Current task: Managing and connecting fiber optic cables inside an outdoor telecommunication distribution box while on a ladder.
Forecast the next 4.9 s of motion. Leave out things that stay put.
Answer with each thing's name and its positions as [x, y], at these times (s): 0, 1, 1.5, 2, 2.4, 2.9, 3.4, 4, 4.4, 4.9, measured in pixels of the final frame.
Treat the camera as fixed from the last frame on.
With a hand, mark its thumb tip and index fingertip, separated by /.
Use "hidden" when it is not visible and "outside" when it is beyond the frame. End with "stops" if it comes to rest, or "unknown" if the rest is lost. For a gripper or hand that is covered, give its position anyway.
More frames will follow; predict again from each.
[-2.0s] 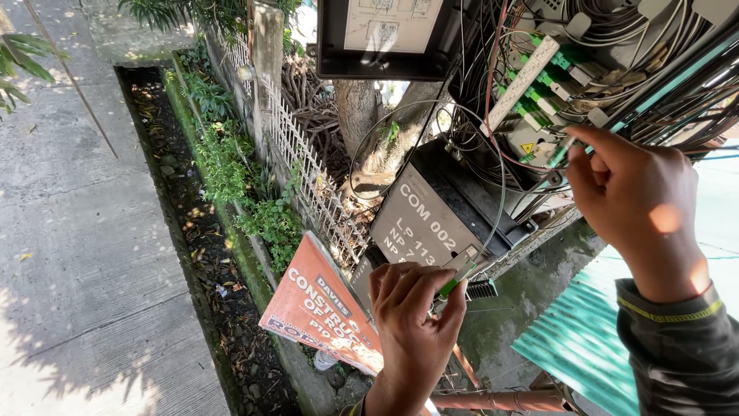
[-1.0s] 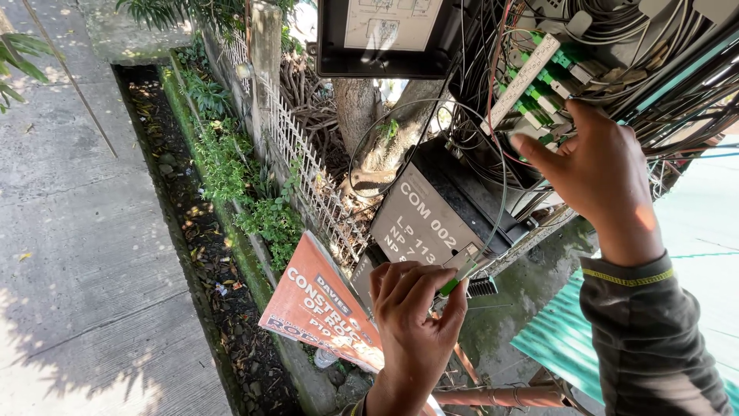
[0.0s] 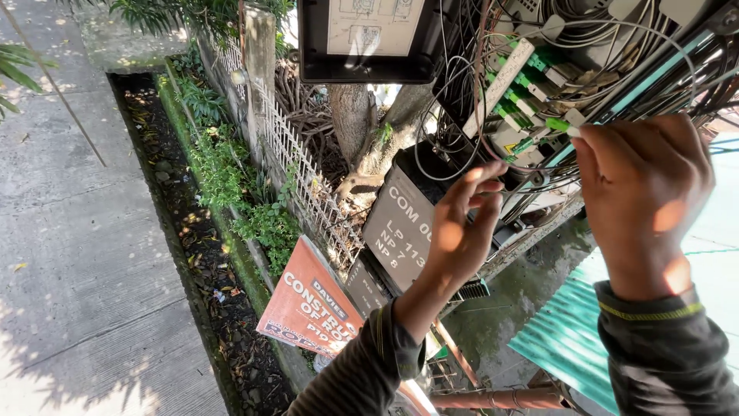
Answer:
thin grey fiber optic cable with green connector: [559, 125] [564, 137] [560, 142] [565, 139] [558, 138] [560, 132] [557, 136] [556, 133] stops
left hand: [495, 195]/[499, 167] [508, 123]/[525, 128] [524, 127]/[541, 126] [537, 116]/[534, 126] [533, 119]/[537, 123] [530, 124]/[541, 116] [520, 127]/[543, 125] [511, 125]/[521, 127] [505, 115]/[524, 114] [525, 123]/[549, 125]
right hand: [584, 149]/[590, 142] [593, 143]/[582, 133] [595, 139]/[589, 135] [594, 146]/[585, 131] [588, 141]/[578, 128] [580, 156]/[581, 123] [595, 134]/[584, 118] [589, 142]/[576, 127] [585, 151]/[569, 127] [597, 147]/[579, 127]

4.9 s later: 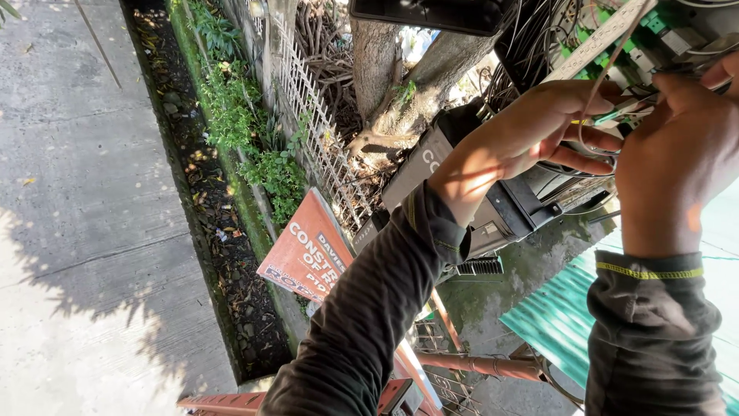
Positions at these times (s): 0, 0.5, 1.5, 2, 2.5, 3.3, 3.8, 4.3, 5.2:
thin grey fiber optic cable with green connector: [629, 106] [622, 113] [608, 112] [616, 115] [626, 118] [619, 116] [616, 119] [615, 122] [624, 115]
left hand: [604, 94]/[626, 100] [611, 86]/[614, 102] [614, 87]/[631, 97] [621, 94]/[634, 99] [620, 104]/[626, 107] [630, 89]/[631, 91] [632, 42]/[647, 74] [618, 79]/[638, 98] [642, 36]/[656, 66]
right hand: [673, 132]/[658, 106] [656, 135]/[655, 103] [661, 133]/[663, 100] [669, 128]/[660, 101] [650, 144]/[659, 110] [655, 127]/[656, 98] [652, 124]/[657, 94] [669, 118]/[662, 88] [673, 114]/[664, 86]

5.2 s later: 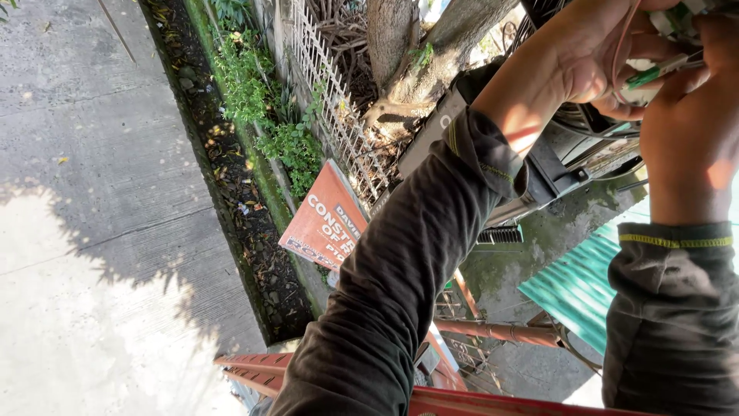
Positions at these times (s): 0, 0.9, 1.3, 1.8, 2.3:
thin grey fiber optic cable with green connector: [647, 76] [659, 58] [655, 70] [661, 60] [661, 63]
left hand: outside/[685, 20] outside/[669, 49] [681, 2]/[672, 45] [674, 5]/[682, 35] [681, 8]/[690, 49]
right hand: [700, 73]/[692, 41] [685, 72]/[680, 66] [692, 64]/[707, 38] [688, 77]/[676, 83] [685, 72]/[682, 67]

